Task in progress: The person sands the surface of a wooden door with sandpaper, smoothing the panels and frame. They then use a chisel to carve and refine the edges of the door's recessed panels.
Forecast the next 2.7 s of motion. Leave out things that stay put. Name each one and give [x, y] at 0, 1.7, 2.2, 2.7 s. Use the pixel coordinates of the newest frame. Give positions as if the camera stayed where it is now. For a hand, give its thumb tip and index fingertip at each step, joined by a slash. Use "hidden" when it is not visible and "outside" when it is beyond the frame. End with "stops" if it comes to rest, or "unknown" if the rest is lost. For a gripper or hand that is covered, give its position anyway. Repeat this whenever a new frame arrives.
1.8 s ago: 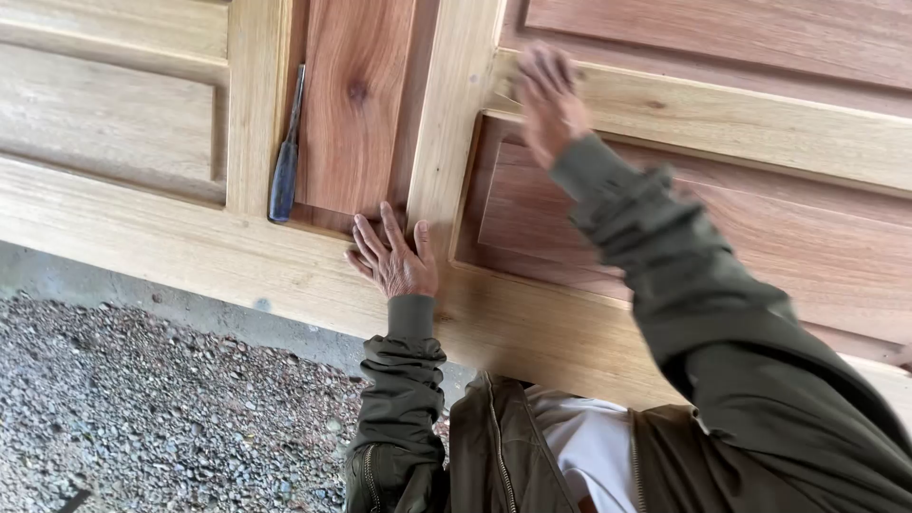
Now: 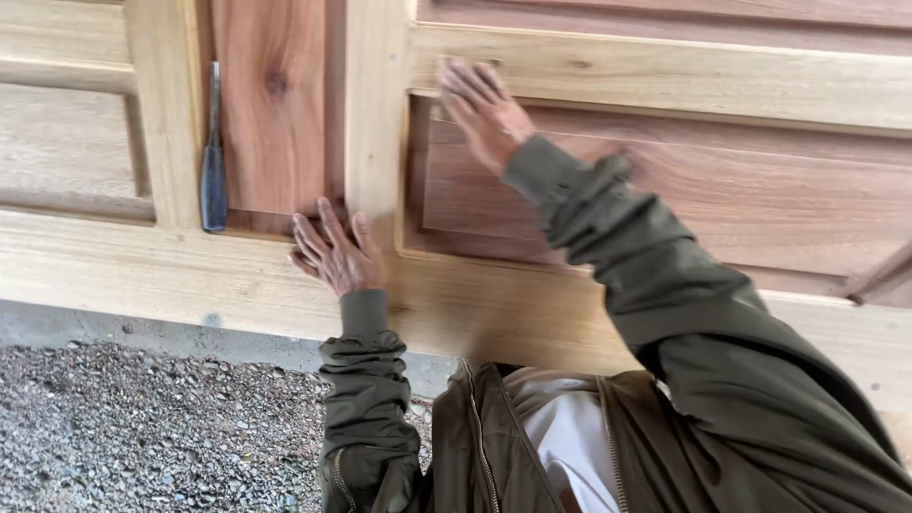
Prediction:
small piece of brown sandpaper: [467, 81] [499, 49] [454, 55] [409, 60]
left hand: [357, 213]/[316, 196] [363, 210]/[325, 193] [360, 215]/[316, 199] [386, 220]/[312, 197]
right hand: [482, 115]/[443, 86] [496, 77]/[481, 43] outside [424, 82]/[385, 53]

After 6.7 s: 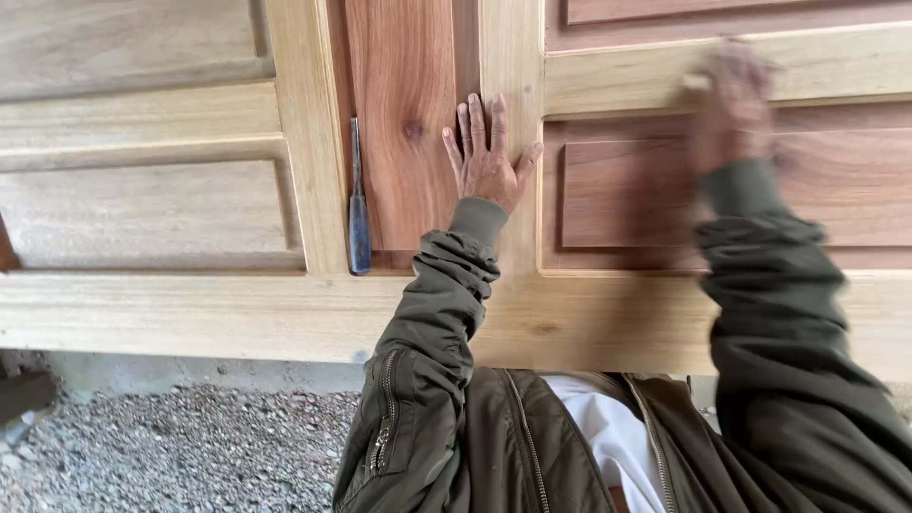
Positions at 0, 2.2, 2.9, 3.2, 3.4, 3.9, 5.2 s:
small piece of brown sandpaper: [720, 80] hidden outside [858, 110] [713, 114] [593, 138] [512, 240]
left hand: [538, 146]/[496, 101] [746, 107]/[724, 40] [750, 119]/[766, 52] [588, 132]/[586, 84] [491, 168]/[483, 126] [428, 193]/[419, 153] [499, 243]/[493, 214]

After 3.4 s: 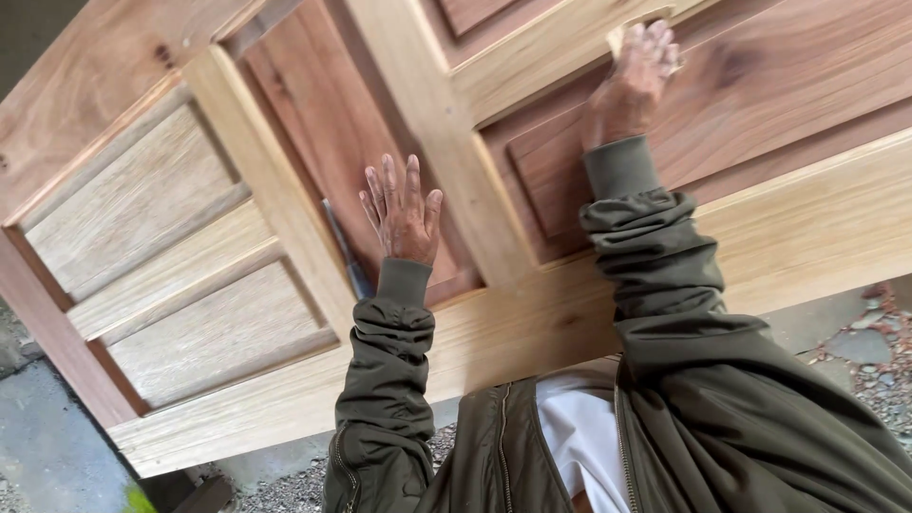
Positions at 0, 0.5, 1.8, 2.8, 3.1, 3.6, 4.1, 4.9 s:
small piece of brown sandpaper: [636, 40] [502, 131] [471, 254] [458, 296] [441, 307] [450, 295] [465, 319] [465, 311]
left hand: [436, 193]/[412, 160] [392, 238]/[369, 207] [462, 261]/[451, 235] [445, 308]/[430, 290] [437, 308]/[427, 277] [433, 294]/[435, 263] [452, 318]/[450, 304] [445, 307]/[444, 297]
right hand: [628, 66]/[640, 24] [497, 137]/[494, 138] [474, 256]/[467, 245] [480, 283]/[473, 276] [443, 332]/[431, 315] [450, 323]/[447, 321] [463, 300]/[456, 299] [472, 295]/[476, 300]

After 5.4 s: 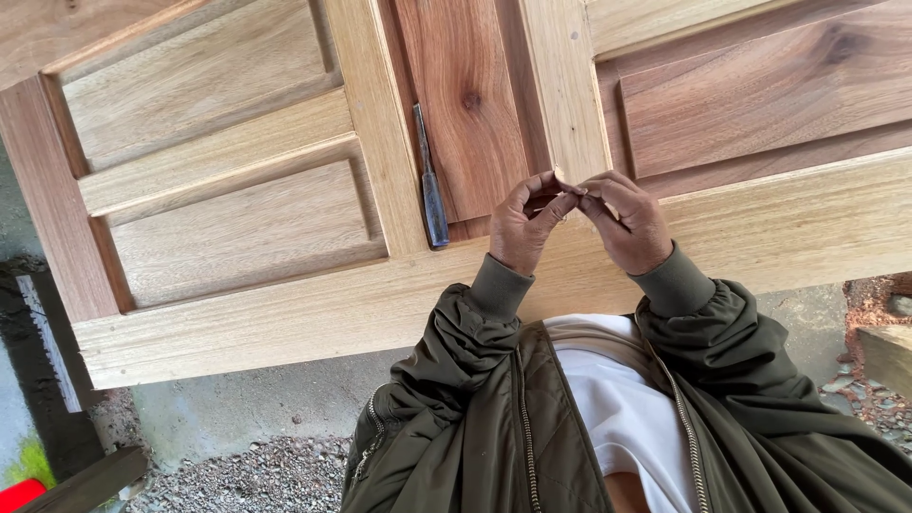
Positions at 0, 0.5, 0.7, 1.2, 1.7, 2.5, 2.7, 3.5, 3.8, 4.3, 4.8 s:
small piece of brown sandpaper: [571, 191] [565, 193] [561, 191] [574, 196] [578, 194] [622, 154] [634, 141] [617, 125] [607, 78] [603, 61] [603, 72]
left hand: [577, 199]/[557, 176] [583, 197]/[563, 181] [585, 197]/[566, 180] [568, 199]/[564, 190] [567, 198]/[567, 190] [560, 172]/[562, 168] [518, 144]/[511, 137] [513, 133]/[500, 127] stops
right hand: [576, 196]/[574, 198] [576, 197]/[578, 206] [577, 202]/[575, 170] [571, 205]/[561, 190] [577, 200]/[575, 204] [603, 159]/[621, 166] [622, 142]/[635, 148] [613, 121]/[610, 129] [606, 88]/[608, 92] [604, 66]/[604, 78] [596, 74]/[604, 76]

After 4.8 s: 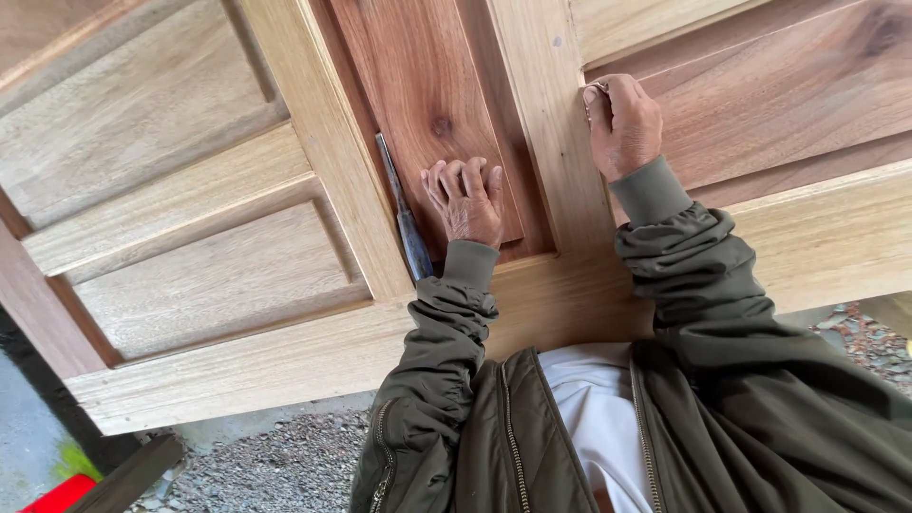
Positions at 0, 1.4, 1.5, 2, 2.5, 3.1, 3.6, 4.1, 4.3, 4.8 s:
small piece of brown sandpaper: [597, 90] [593, 75] [598, 93] [603, 123] [592, 71] [586, 88] [582, 85] [599, 112] [596, 125] [612, 162]
right hand: [589, 92]/[599, 94] [593, 74]/[596, 92] [594, 91]/[600, 106] [602, 115]/[603, 127] [593, 75]/[599, 94] [583, 113]/[582, 102] [586, 112]/[583, 102] [598, 121]/[598, 127] [594, 133]/[593, 133] [610, 176]/[607, 172]

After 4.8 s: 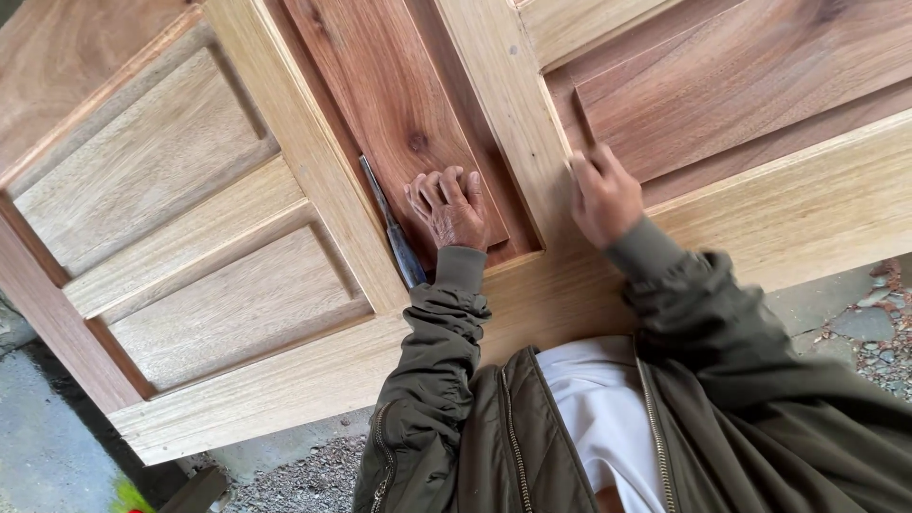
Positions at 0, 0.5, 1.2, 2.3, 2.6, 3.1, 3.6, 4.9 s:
small piece of brown sandpaper: [577, 161] [568, 138] [582, 171] [604, 205] [603, 213] [600, 194] [604, 205] [592, 166]
right hand: [577, 174]/[574, 171] [570, 154]/[572, 148] [582, 187]/[586, 191] [598, 212]/[611, 218] [596, 212]/[612, 220] [592, 195]/[606, 204] [595, 198]/[612, 218] [588, 163]/[599, 174]

